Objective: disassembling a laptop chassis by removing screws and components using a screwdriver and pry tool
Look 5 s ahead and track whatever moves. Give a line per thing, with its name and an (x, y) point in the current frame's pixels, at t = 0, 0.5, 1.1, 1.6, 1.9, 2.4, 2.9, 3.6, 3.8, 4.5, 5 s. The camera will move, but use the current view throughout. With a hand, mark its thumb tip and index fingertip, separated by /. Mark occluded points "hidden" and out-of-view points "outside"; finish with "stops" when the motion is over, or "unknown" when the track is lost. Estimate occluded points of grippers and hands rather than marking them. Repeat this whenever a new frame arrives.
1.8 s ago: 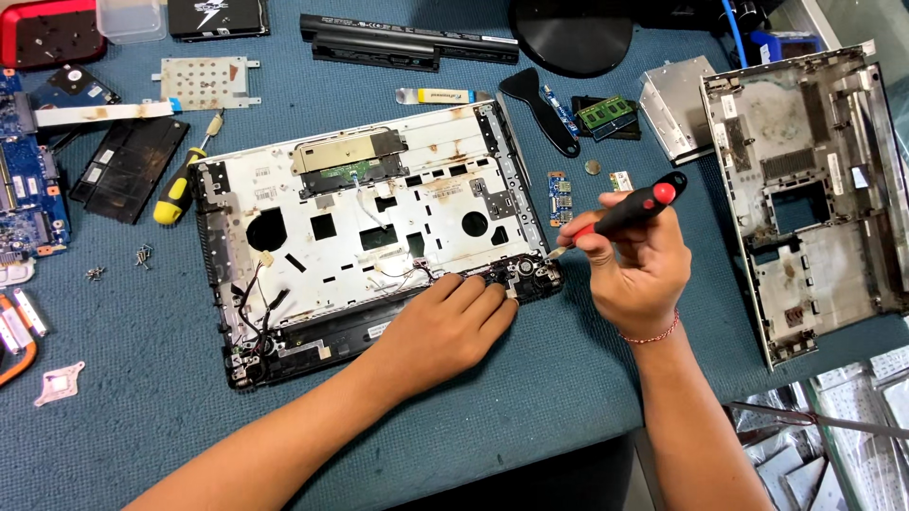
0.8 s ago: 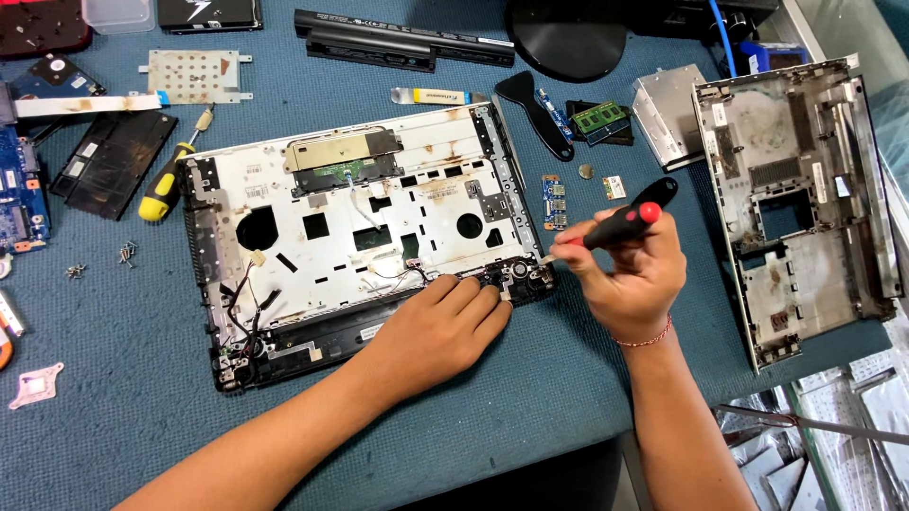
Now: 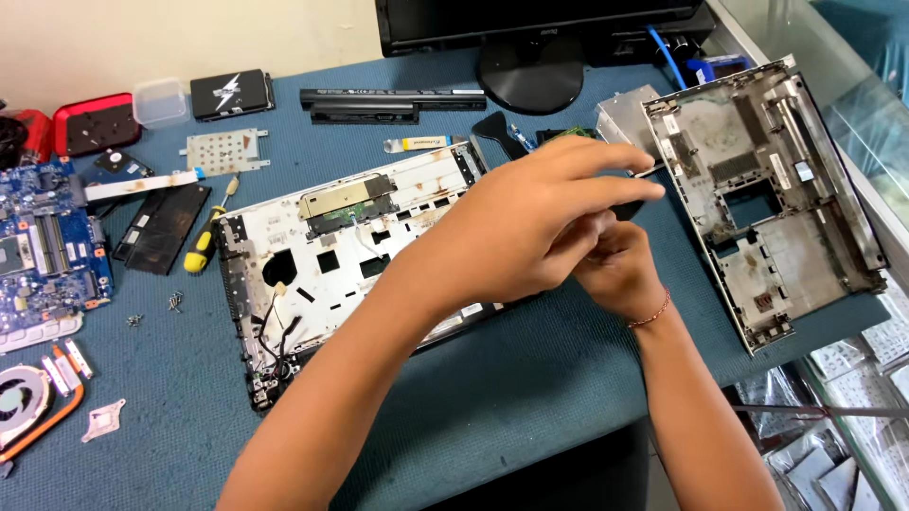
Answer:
red and black screwdriver: (596, 227) (570, 220) (564, 212) (565, 219) (564, 225) (564, 225) (559, 229) (561, 229) (556, 235) stops
left hand: (591, 217)/(655, 202) (562, 216)/(591, 208) (571, 223)/(609, 150) (579, 216)/(585, 212) (593, 226)/(566, 210) (592, 231)/(600, 188) (560, 227)/(600, 218) (606, 244)/(542, 217) (621, 279)/(532, 214) (561, 233)/(569, 221) (612, 266)/(538, 212)
right hand: (566, 247)/(568, 254) (548, 264)/(543, 243) (542, 253)/(531, 226) (564, 252)/(537, 216) (532, 276)/(541, 244) (546, 258)/(559, 250) (541, 267)/(551, 252) (530, 275)/(551, 251) (541, 258)/(567, 255) (546, 257)/(545, 256) (537, 261)/(578, 266)

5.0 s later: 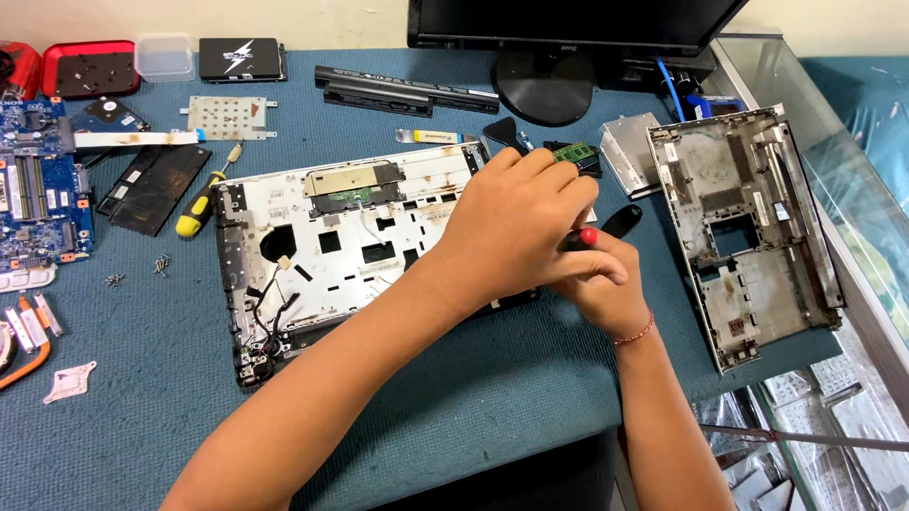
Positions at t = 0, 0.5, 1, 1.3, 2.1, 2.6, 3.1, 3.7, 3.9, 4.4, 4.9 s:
red and black screwdriver: (571, 241) (572, 232) (577, 236) (573, 239) (572, 239) (619, 212) (651, 206) (638, 210) (629, 213) (571, 225) (561, 233)
left hand: (633, 275)/(567, 215) (591, 225)/(623, 224) (606, 240)/(592, 225) (639, 291)/(637, 203) (616, 268)/(577, 227) (518, 222)/(523, 215) (508, 246)/(510, 243) (531, 246)/(535, 230) (532, 248)/(532, 242) (523, 224)/(526, 221) (524, 214)/(526, 208)
right hand: (545, 266)/(584, 274) (555, 264)/(548, 246) (548, 275)/(551, 271) (560, 267)/(559, 250) (537, 272)/(546, 246) (584, 237)/(588, 209) (618, 224)/(632, 193) (605, 232)/(614, 204) (595, 234)/(603, 209) (541, 253)/(548, 228) (530, 259)/(538, 234)

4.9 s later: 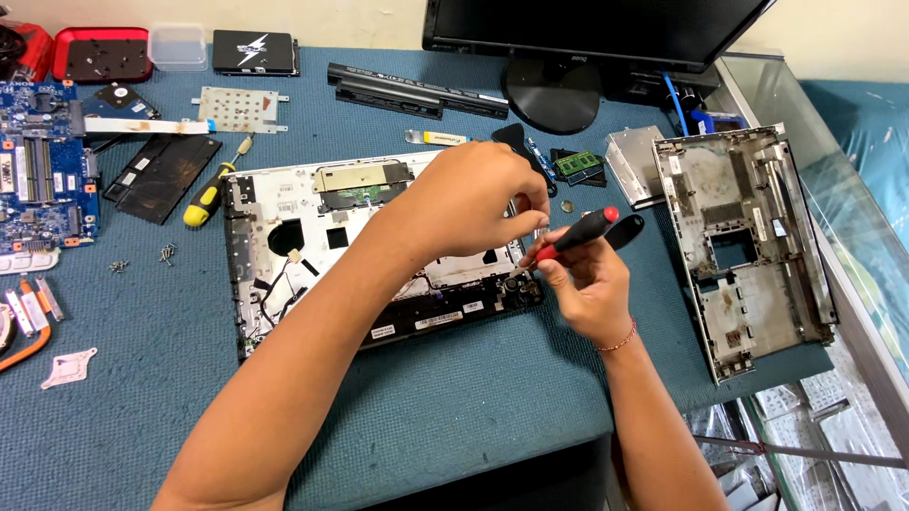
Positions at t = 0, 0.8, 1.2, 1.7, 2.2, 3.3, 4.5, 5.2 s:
red and black screwdriver: (570, 238) (567, 258) (569, 234) (553, 261) (562, 243) (561, 260) (568, 268) (566, 258)
left hand: (536, 218)/(538, 213) (565, 253)/(586, 258) (571, 254)/(562, 220) (559, 251)/(581, 251) (594, 258)/(571, 239) (586, 265)/(566, 246) (607, 291)/(571, 224) (594, 274)/(558, 243)
right hand: (538, 263)/(547, 239) (532, 273)/(530, 271) (508, 266)/(540, 264) (531, 262)/(532, 262) (543, 259)/(574, 241) (531, 278)/(542, 274) (554, 297)/(561, 324) (521, 284)/(546, 265)

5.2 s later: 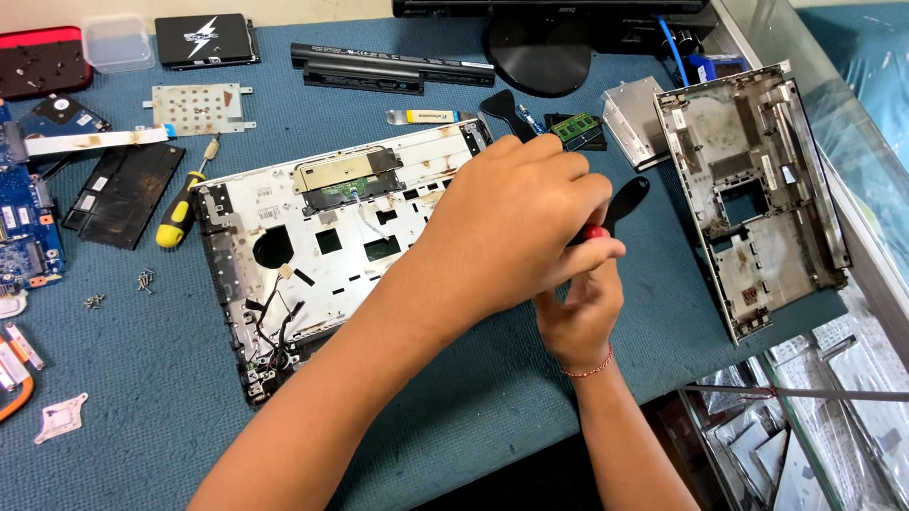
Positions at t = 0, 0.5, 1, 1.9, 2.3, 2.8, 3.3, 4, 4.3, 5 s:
red and black screwdriver: (581, 237) (571, 232) (577, 237) (619, 184) (493, 173) (456, 244) (430, 218) (311, 286) (311, 302) (299, 294)
left hand: (615, 253)/(574, 224) (562, 238)/(609, 223) (615, 253)/(573, 216) (473, 274)/(473, 245) (326, 249)/(328, 246) (353, 261)/(349, 264) (242, 250)/(242, 245) (249, 353)/(252, 281) (248, 358)/(256, 300) (246, 360)/(259, 309)
right hand: (533, 267)/(558, 244) (546, 265)/(563, 229) (535, 263)/(553, 240) (588, 210)/(592, 173) (464, 191)/(471, 171) (423, 264)/(452, 260) (399, 238)/(412, 214) (286, 332)/(289, 284) (287, 344)/(287, 296) (281, 336)/(272, 290)

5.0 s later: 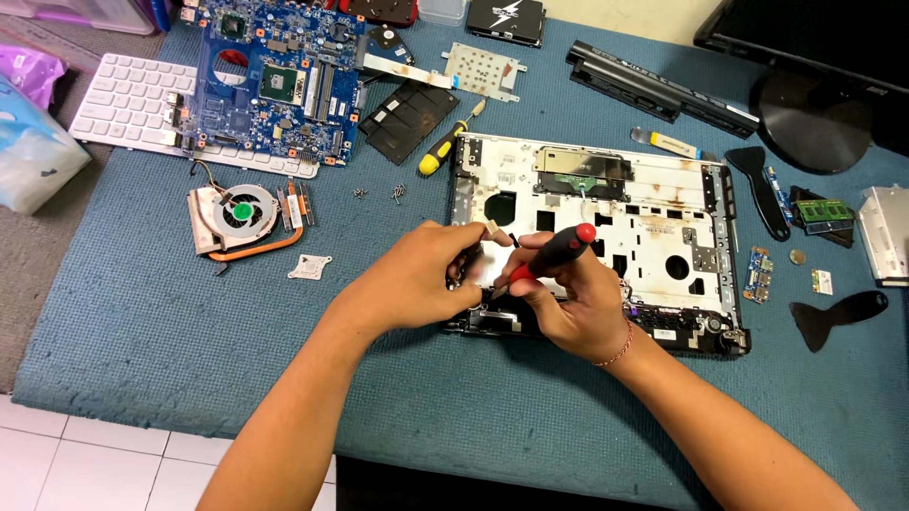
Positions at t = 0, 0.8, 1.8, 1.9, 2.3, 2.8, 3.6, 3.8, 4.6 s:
red and black screwdriver: (545, 257) (525, 284) (508, 283) (497, 303) (515, 295) (535, 309) (526, 300) (524, 300) (531, 308)
left hand: (472, 290)/(497, 254) (474, 290)/(498, 255) (478, 280)/(502, 228) (483, 263)/(496, 201) (507, 317)/(572, 282) (575, 316)/(564, 306) (551, 301)/(575, 282) (565, 299)/(546, 303) (551, 303)/(587, 292)
right hand: (514, 284)/(525, 244) (497, 299)/(507, 265) (489, 308)/(492, 290) (482, 320)/(480, 315) (501, 312)/(499, 308) (497, 341)/(504, 289) (521, 305)/(504, 258) (516, 337)/(521, 281) (520, 337)/(498, 308)

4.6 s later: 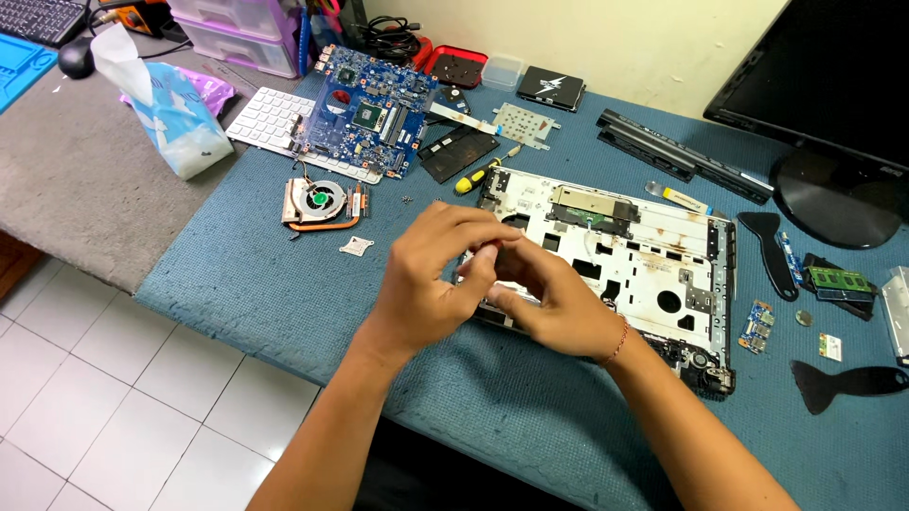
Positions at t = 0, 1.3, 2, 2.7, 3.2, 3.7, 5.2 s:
red and black screwdriver: (487, 255) (495, 259) (485, 250) (501, 241) (548, 215) (541, 217) (512, 238)
left hand: (493, 241)/(517, 234) (512, 249)/(498, 243) (487, 247)/(499, 206) (456, 241)/(465, 228) (466, 280)/(465, 276) (491, 279)/(484, 267) (477, 308)/(470, 270)
right hand: (485, 290)/(470, 262) (473, 291)/(478, 258) (492, 273)/(479, 240) (495, 266)/(487, 235) (527, 242)/(533, 199) (513, 246)/(531, 206) (496, 258)/(509, 226)

